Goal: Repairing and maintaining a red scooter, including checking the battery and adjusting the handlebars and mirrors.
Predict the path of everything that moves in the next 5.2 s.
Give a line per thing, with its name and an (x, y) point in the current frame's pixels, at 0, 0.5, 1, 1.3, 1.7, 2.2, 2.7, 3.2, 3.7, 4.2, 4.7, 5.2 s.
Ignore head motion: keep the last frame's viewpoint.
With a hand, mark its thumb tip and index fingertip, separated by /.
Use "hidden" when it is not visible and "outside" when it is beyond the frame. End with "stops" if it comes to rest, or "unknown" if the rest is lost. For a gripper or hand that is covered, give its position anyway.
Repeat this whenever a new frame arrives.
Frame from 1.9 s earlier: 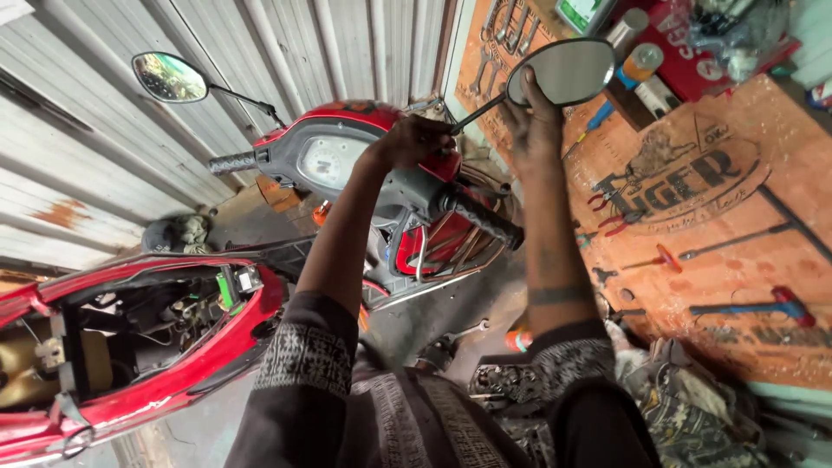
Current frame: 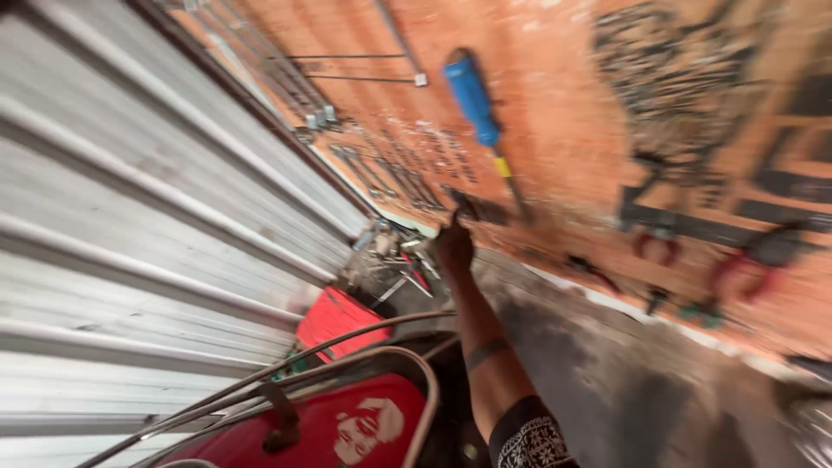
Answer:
small silver wrench: hidden (436, 206) (432, 276) hidden hidden outside (47, 449) outside outside outside outside outside
right hand: (443, 226)/(461, 208) (442, 213)/(445, 211) (425, 312)/(430, 295) unknown

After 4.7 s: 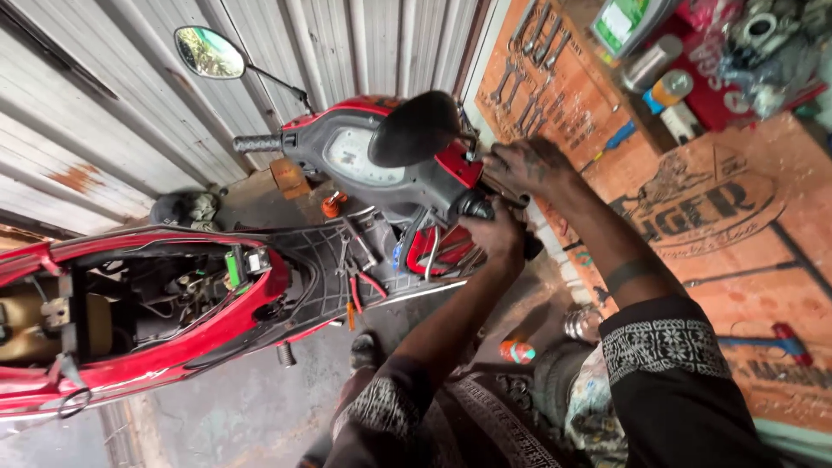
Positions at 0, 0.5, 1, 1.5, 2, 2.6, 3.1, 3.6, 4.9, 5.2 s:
black oval rear-view mirror: (415, 130) (415, 130) (415, 130) (415, 130) (415, 130) (374, 89) (387, 67) (411, 44) (411, 47) (409, 66)
small silver wrench: (484, 156) (489, 157) (484, 156) (484, 150) (488, 141) (505, 156) (505, 160) (505, 157) hidden (486, 215)
red and grey scooter handlebar with speedometer: (370, 156) (376, 155) (367, 153) (373, 152) (382, 139) (368, 140) (368, 140) (408, 130) (401, 108) (380, 160)
left hand: (500, 201)/(468, 214) (497, 194)/(467, 211) (492, 191)/(465, 209) (493, 184)/(455, 210) (517, 186)/(481, 188) (376, 52)/(343, 70) (365, 166)/(288, 176) (391, 26)/outside (314, 61)/(314, 29) outside
right hand: (485, 168)/(500, 157) (487, 162)/(507, 161) (487, 158)/(499, 153) (495, 160)/(505, 152) (492, 150)/(512, 154) (512, 162)/(526, 179) (511, 163)/(523, 187) (515, 165)/(528, 176) (504, 207)/(523, 182) (481, 251)/(492, 219)

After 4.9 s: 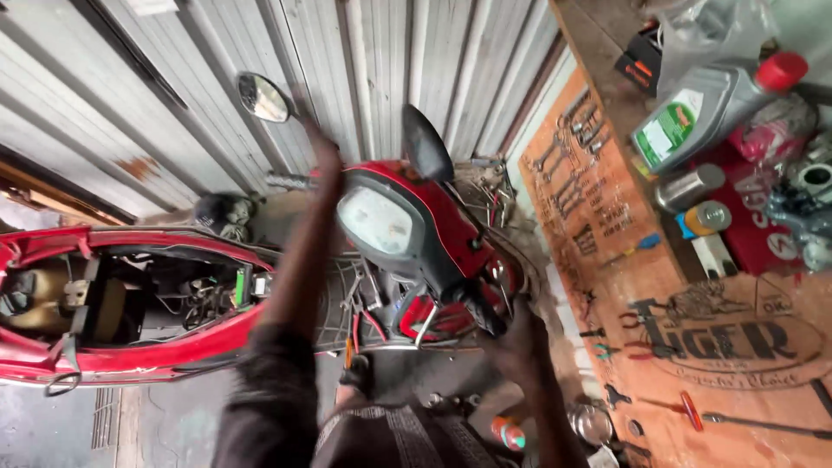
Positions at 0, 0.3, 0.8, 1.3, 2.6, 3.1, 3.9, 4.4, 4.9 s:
black oval rear-view mirror: (426, 144) (408, 180) (409, 172) (380, 213) stops
small silver wrench: hidden (460, 340) (497, 319) (486, 280) (486, 266) (491, 266) (481, 277) (492, 261) (495, 245)
red and grey scooter handlebar with speedometer: (390, 224) (362, 269) (369, 258) (367, 247) (374, 242) (374, 247) (371, 234) (376, 240) (376, 240)
left hand: (332, 147)/(336, 119) (399, 111)/(372, 82) (423, 198)/(398, 171) (446, 247)/(439, 229) (478, 310)/(492, 320) (478, 303)/(491, 331) (483, 295)/(491, 311) (481, 320)/(468, 316) (439, 290)/(413, 282)
right hand: (479, 336)/(504, 313) (447, 379)/(465, 346) (481, 349)/(495, 348) (499, 294)/(494, 272) (505, 290)/(500, 266) (519, 292)/(515, 258) (483, 303)/(486, 281) (502, 275)/(499, 254) (501, 252)/(491, 238)

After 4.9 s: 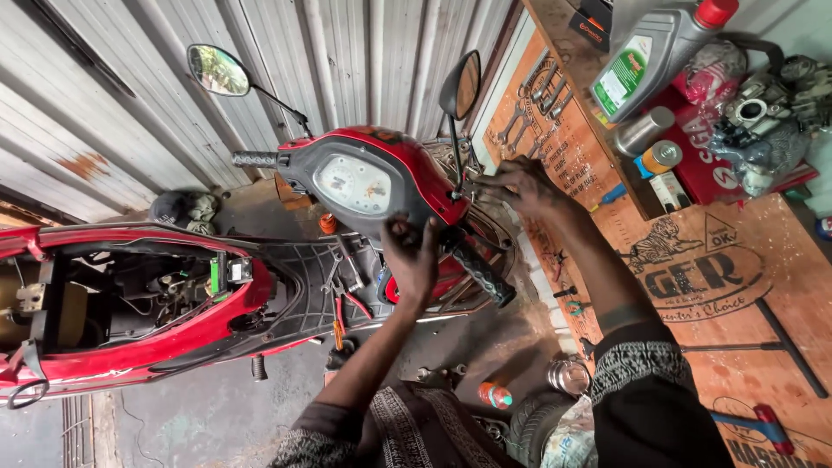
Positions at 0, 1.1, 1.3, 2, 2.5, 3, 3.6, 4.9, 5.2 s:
black oval rear-view mirror: (460, 87) (558, 193) (559, 190) (431, 180) (413, 171) (424, 164) (431, 166) (551, 126) (570, 143)
small silver wrench: (481, 186) (465, 213) (494, 230) (499, 239) (554, 227) (625, 212) (534, 178) (487, 239) (481, 241)
red and grey scooter handlebar with speedometer: (365, 183) (365, 183) (365, 183) (367, 172) (362, 174) (346, 160) (346, 160) (368, 152) (370, 155)
left hand: (432, 220)/(405, 217) (455, 203)/(462, 178) (455, 195)/(465, 166) (463, 208)/(462, 196) (459, 195)/(460, 175) (437, 129)/(411, 122) (436, 132)/(420, 125) (537, 124)/(555, 109) (579, 158)/(582, 122)
right hand: (487, 193)/(477, 180) (464, 230)/(465, 217) (502, 252)/(498, 221) (492, 253)/(504, 243) (480, 281)/(498, 254) (603, 208)/(580, 214) (525, 199)/(523, 217) (456, 274)/(474, 252) (466, 280)/(479, 263)

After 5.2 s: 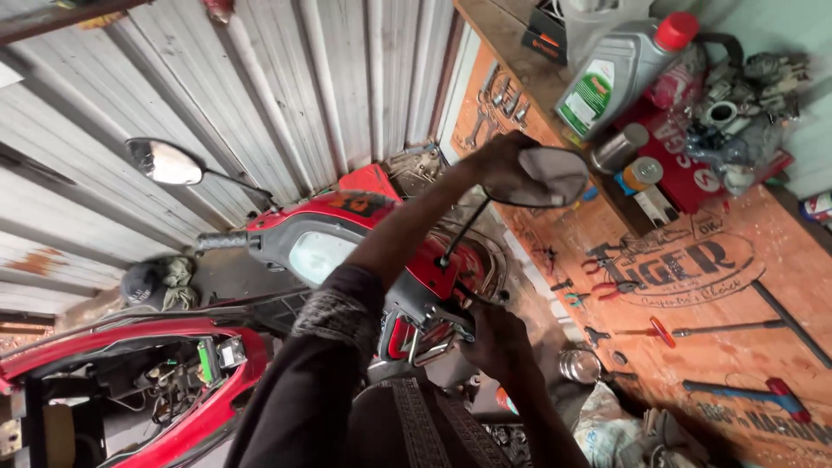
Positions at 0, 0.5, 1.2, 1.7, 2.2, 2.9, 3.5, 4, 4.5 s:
black oval rear-view mirror: (536, 177) (397, 285) (353, 183) (532, 176) (570, 254) (576, 229) (568, 228) (568, 215) (572, 222)
small silver wrench: (469, 295) hidden hidden hidden hidden hidden (629, 251) (622, 235) (492, 294)
red and grey scooter handlebar with speedometer: (338, 254) (317, 263) (352, 259) (342, 261) (352, 260) (353, 260) (351, 262) (351, 262) (349, 268)
left hand: (550, 204)/(543, 159) (417, 358)/(451, 317) (281, 153)/(278, 153) (535, 182)/(540, 163) (561, 254)/(567, 227) (572, 238)/(563, 203) (547, 201)/(552, 196) (521, 205)/(525, 204) (509, 238)/(517, 214)
right hand: (463, 340)/(473, 318) (470, 343)/(472, 303) (467, 318)/(471, 288) (473, 314)/(471, 302) (455, 323)/(479, 291) (459, 323)/(481, 298) (617, 239)/(595, 251) (605, 245)/(581, 253) (487, 297)/(491, 285)

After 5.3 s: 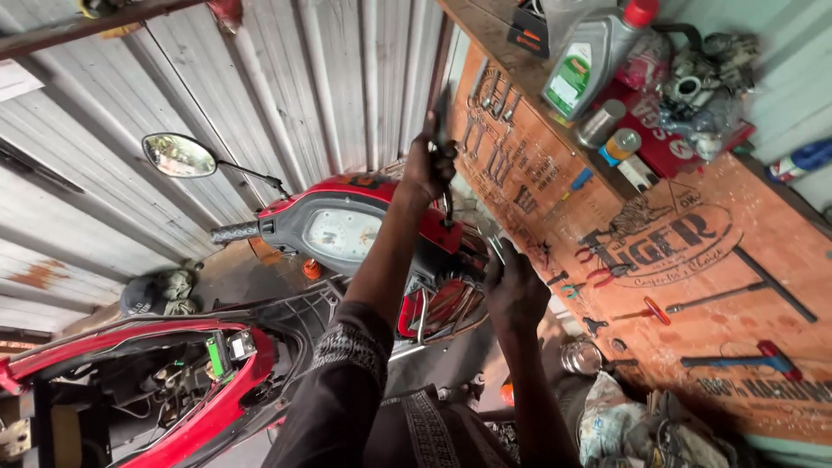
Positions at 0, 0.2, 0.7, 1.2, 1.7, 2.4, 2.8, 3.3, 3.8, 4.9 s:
black oval rear-view mirror: (442, 120) (413, 123) (388, 138) (549, 185) (526, 215) (390, 210) (394, 199) (400, 202) (392, 191) (401, 198)
small silver wrench: (495, 246) (498, 245) (497, 252) (568, 249) (574, 244) (522, 235) (472, 217) (459, 205) (476, 205) (473, 213)
left hand: (428, 113)/(453, 142) (416, 119)/(424, 148) (420, 147)/(369, 149) (538, 198)/(523, 168) (516, 247)/(501, 173) (423, 216)/(412, 194) (421, 203)/(390, 191) (424, 218)/(375, 214) (475, 229)/(447, 199) (478, 237)/(461, 207)
right hand: (494, 250)/(504, 239) (497, 253)/(507, 239) (496, 256)/(502, 244) (547, 259)/(557, 248) (554, 256)/(573, 245) (517, 250)/(529, 238) (483, 228)/(478, 213) (471, 212)/(462, 205) (485, 209)/(475, 201) (483, 220)/(479, 210)

